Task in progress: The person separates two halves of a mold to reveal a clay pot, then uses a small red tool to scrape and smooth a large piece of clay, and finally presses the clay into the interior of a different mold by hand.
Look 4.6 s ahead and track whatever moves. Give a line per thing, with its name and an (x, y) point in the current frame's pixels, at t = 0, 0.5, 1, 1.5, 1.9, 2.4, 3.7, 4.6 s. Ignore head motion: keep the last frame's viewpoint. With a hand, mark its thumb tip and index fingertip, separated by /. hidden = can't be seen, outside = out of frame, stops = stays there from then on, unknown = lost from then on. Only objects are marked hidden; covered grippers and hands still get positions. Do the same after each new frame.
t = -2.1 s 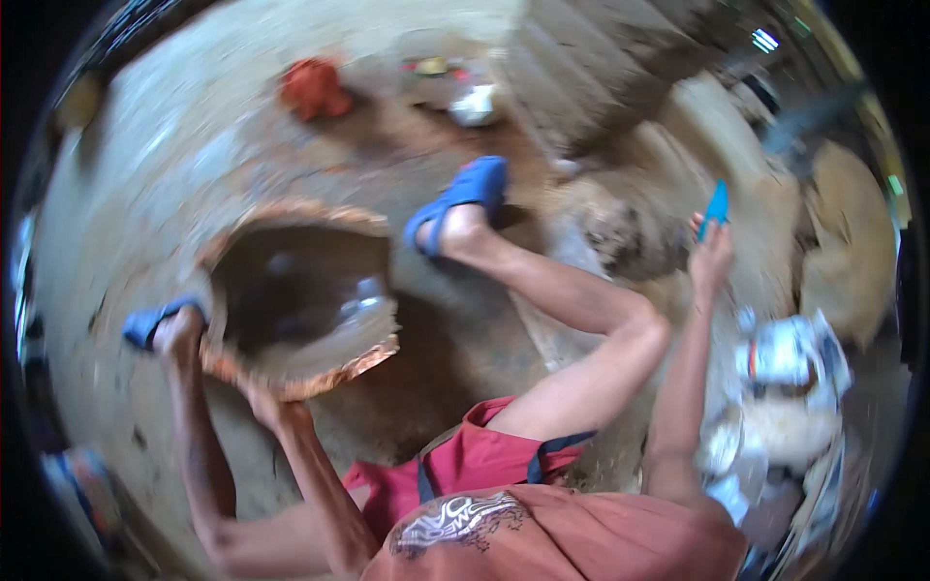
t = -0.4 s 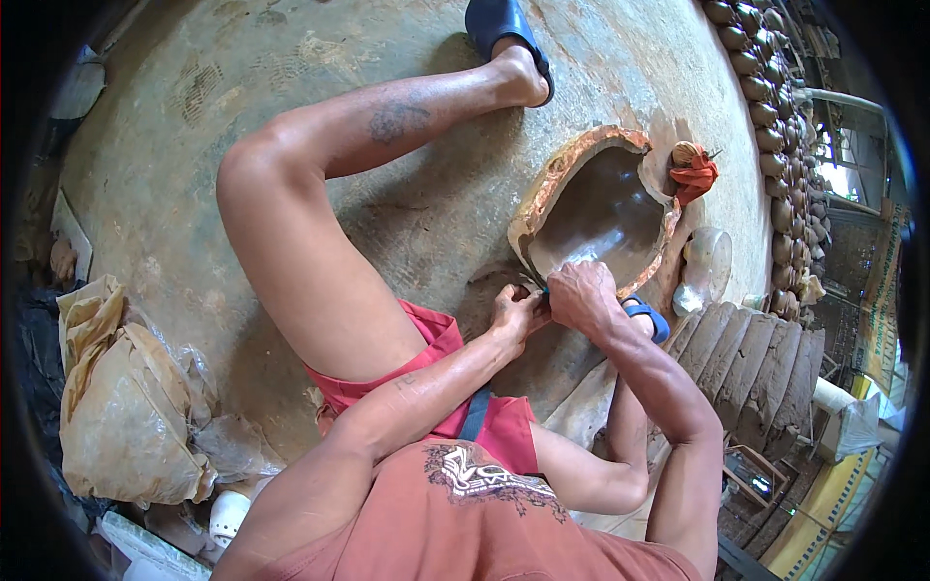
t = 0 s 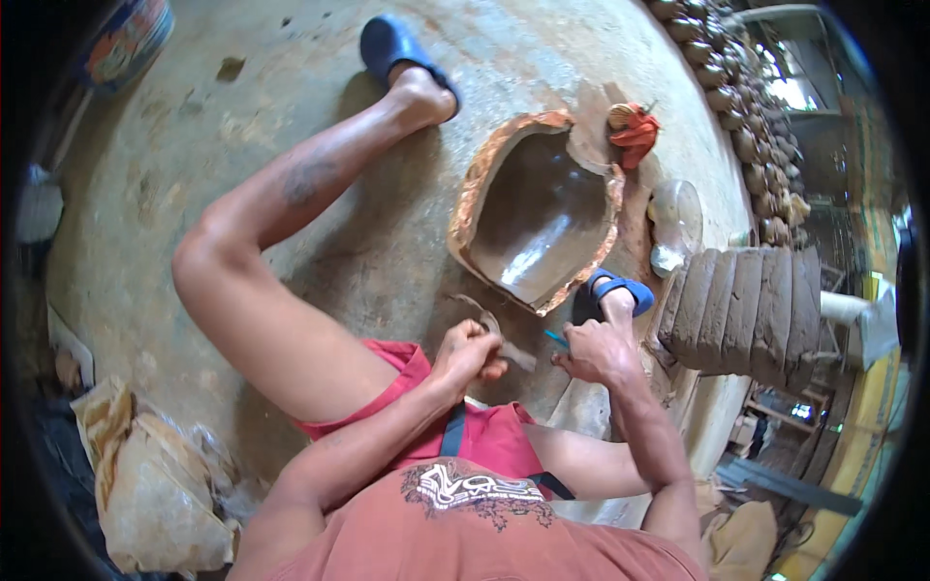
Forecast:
clay-lined mold half: (541, 215) (541, 215) (541, 215) (541, 215) (541, 215) (520, 201) (553, 99) (553, 99)
teal plastic scraper: (557, 338) (547, 368) (547, 368) (547, 368) (547, 368) (547, 368) (547, 368) hidden
strip of scrap clay: (497, 340) (646, 361) (752, 524) hidden hidden hidden hidden hidden
left hand: (499, 338)/(490, 338) (645, 362)/(647, 342) (735, 42)/(714, 23) (559, 63)/(548, 60) (496, 113)/(474, 91) (460, 165)/(445, 171) (99, 130)/(98, 221) unknown
right hand: (574, 354)/(579, 344) (676, 367)/(652, 343) (746, 522)/(753, 518) (640, 364)/(648, 350) (598, 286)/(588, 284) (581, 229)/(572, 240) (625, 360)/(621, 387) outside

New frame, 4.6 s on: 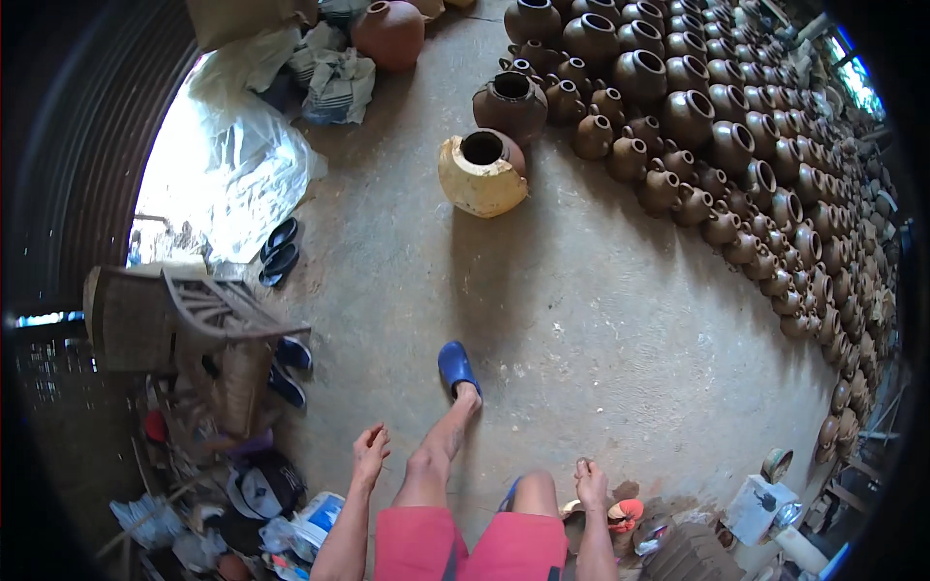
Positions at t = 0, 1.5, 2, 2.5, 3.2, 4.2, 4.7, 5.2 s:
yellowish plaster mold half: (480, 182) (480, 182) (469, 215) (466, 219) (475, 219) (477, 222) (463, 228) (454, 225)
left hand: (382, 431)/(382, 426) (487, 133)/(496, 126) (504, 182)/(522, 184) (503, 183)/(518, 184) (507, 186)/(520, 185) (430, 130)/(436, 144) (432, 151)/(439, 159) (440, 148)/(445, 156)
right hand: (581, 462)/(581, 463) (541, 222)/(535, 232) (519, 205)/(509, 212) (509, 210)/(506, 213) (517, 210)/(510, 213) (530, 236)/(515, 235) (529, 247)/(513, 247) (520, 258)/(503, 261)

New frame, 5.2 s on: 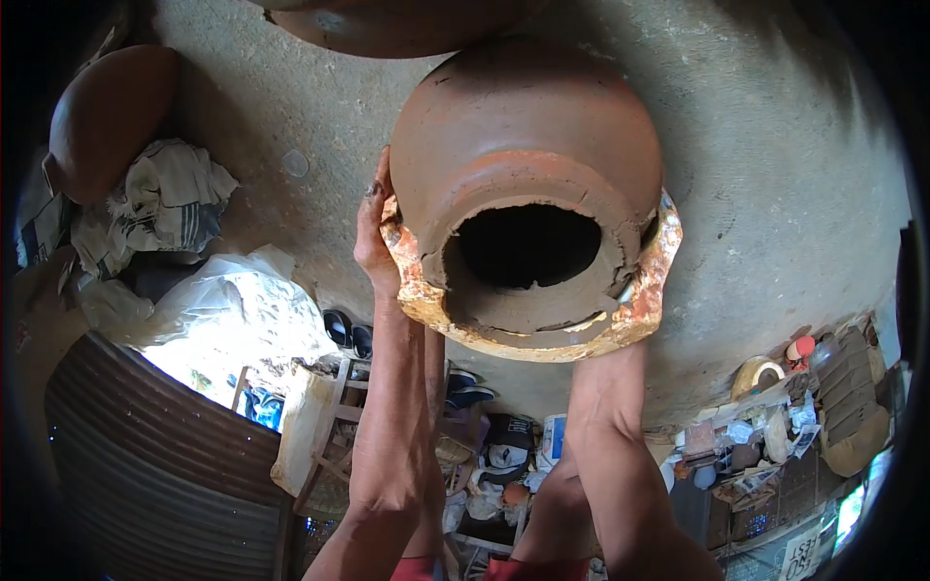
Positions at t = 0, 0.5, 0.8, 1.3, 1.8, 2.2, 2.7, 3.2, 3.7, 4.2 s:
yellowish plaster mold half: (559, 337) (554, 341) (548, 351) (542, 314) (598, 340) stops
left hand: (367, 187)/(388, 149) (375, 218)/(389, 180) (399, 277)/(414, 247) (391, 250)/(415, 226) (371, 226)/(363, 159) (564, 208)/(640, 174) (560, 211)/(610, 202) (559, 213)/(642, 200) (597, 198)/(623, 155) (587, 193)/(605, 165)
right hand: (659, 193)/(623, 183) (664, 203)/(628, 192) (663, 218)/(628, 205) (675, 217)/(635, 204) (639, 359)/(669, 338) (551, 248)/(625, 244) (560, 248)/(625, 240) (565, 258)/(629, 252) (607, 291)/(633, 235) (616, 286)/(628, 228)

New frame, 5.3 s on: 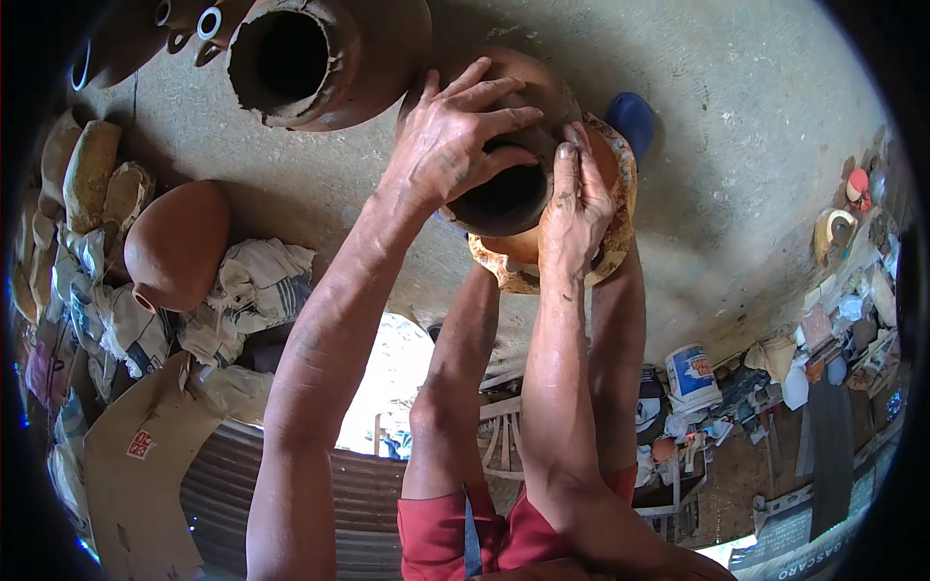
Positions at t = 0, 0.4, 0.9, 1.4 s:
left hand: (518, 160)/(534, 113) (421, 174)/(406, 121) (453, 211)/(431, 155) (504, 233)/(486, 230)
right hand: (566, 144)/(566, 126) (578, 194)/(608, 176) (539, 220)/(570, 197) (600, 234)/(643, 205)

